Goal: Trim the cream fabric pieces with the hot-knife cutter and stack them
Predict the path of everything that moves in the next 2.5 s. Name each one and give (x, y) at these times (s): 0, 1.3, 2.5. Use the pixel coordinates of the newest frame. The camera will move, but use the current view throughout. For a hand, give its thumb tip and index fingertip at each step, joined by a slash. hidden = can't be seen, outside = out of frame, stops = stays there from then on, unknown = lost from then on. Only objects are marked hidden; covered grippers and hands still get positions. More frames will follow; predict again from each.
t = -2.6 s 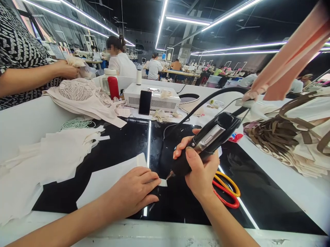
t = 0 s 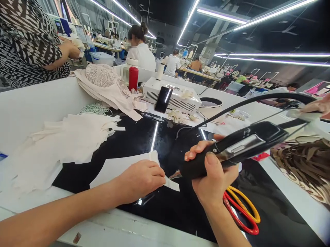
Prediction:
black hot-knife cutter: (232, 150) (238, 158) hidden
right hand: (204, 149)/(215, 139) (212, 158)/(221, 146) unknown

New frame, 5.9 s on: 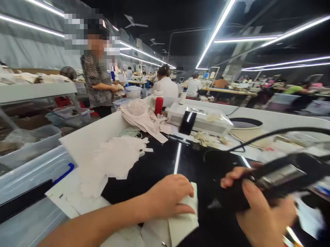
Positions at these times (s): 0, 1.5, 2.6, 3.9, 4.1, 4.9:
black hot-knife cutter: (271, 183) (252, 175) (252, 170) (252, 175) (253, 176) (254, 173)
cream fabric piece: (176, 218) (173, 212) (168, 218) (172, 212) (174, 214) (169, 219)
left hand: (199, 222)/(193, 201) (193, 229)/(195, 197) (187, 222)/(196, 199) (191, 224)/(194, 200) (192, 224)/(194, 200) (186, 222)/(192, 197)
right hand: (239, 177)/(253, 168) (227, 169)/(236, 161) (226, 168)/(237, 160) (227, 171)/(236, 163) (225, 170)/(234, 163) (227, 171)/(237, 162)

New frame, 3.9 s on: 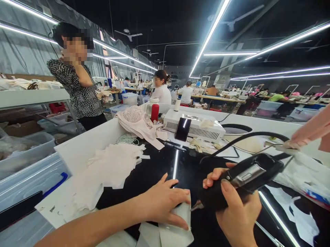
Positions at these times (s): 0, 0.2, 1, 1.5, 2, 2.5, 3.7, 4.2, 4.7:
black hot-knife cutter: (242, 180) (244, 181) (244, 177) (241, 176) (242, 179) (237, 182) (239, 174) (248, 190) (246, 188)
cream fabric piece: (170, 223) (172, 225) (167, 230) (166, 229) (175, 214) (182, 212) (166, 231) (175, 220) (171, 230)
left hand: (190, 235)/(192, 208) (190, 235)/(192, 208) (185, 233)/(190, 205) (186, 233)/(192, 208) (189, 233)/(192, 208) (185, 217)/(192, 207) (185, 232)/(191, 208) (189, 234)/(193, 209) (188, 235)/(192, 210)
right hand: (220, 177)/(228, 169) (218, 176)/(226, 168) (220, 176)/(229, 167) (218, 175)/(229, 167) (217, 174)/(226, 167) (211, 175)/(221, 168) (216, 174)/(226, 165) (222, 183)/(230, 174) (220, 183)/(231, 174)

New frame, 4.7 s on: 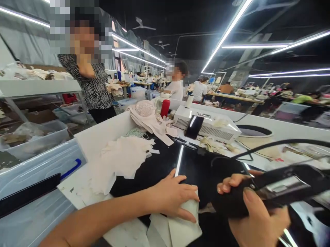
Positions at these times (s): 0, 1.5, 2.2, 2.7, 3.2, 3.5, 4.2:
black hot-knife cutter: (268, 191) (271, 188) (269, 186) (267, 186) (278, 193) (272, 194) (267, 192)
cream fabric piece: (178, 221) (173, 218) (171, 218) (172, 219) (171, 220) (170, 219) (180, 221)
left hand: (195, 228)/(200, 205) (193, 220)/(202, 204) (192, 220)/(193, 210) (192, 220)/(193, 210) (191, 231)/(193, 210) (190, 230)/(194, 209) (184, 228)/(178, 224)
right hand: (238, 184)/(250, 175) (238, 182)/(249, 173) (238, 182)/(250, 172) (235, 182)/(247, 171) (244, 187)/(254, 175) (239, 188)/(251, 177) (238, 184)/(247, 175)

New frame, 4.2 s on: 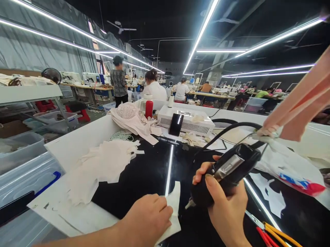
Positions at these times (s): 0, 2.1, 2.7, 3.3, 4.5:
black hot-knife cutter: (225, 173) (230, 192) (209, 156) (216, 159) (222, 169)
cream fabric piece: (166, 216) (166, 216) (167, 217) (166, 215) (156, 210)
left hand: (170, 222)/(165, 219) (161, 197)/(170, 202) (162, 198)/(169, 202) (161, 199)/(170, 203) (175, 207)/(170, 208)
right hand: (204, 170)/(213, 162) (223, 190)/(228, 171) (190, 158)/(199, 150) (194, 160)/(202, 152) (201, 168)/(211, 160)

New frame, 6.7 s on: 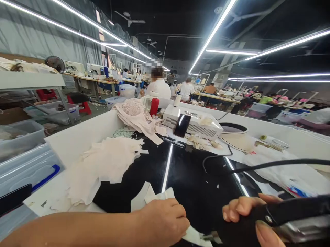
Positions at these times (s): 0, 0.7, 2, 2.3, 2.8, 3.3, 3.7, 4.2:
black hot-knife cutter: hidden (314, 225) (257, 194) (257, 194) hidden hidden hidden (282, 187)
cream fabric piece: (162, 216) (161, 210) (162, 212) (164, 209) (164, 213) (161, 189) (173, 160) (169, 158)
left hand: (182, 228)/(177, 230) (174, 225)/(183, 233) (175, 227)/(182, 232) (184, 234)/(182, 231) (181, 220)/(177, 217) (177, 166)/(181, 163) (160, 143)/(164, 139) (155, 144)/(158, 144)

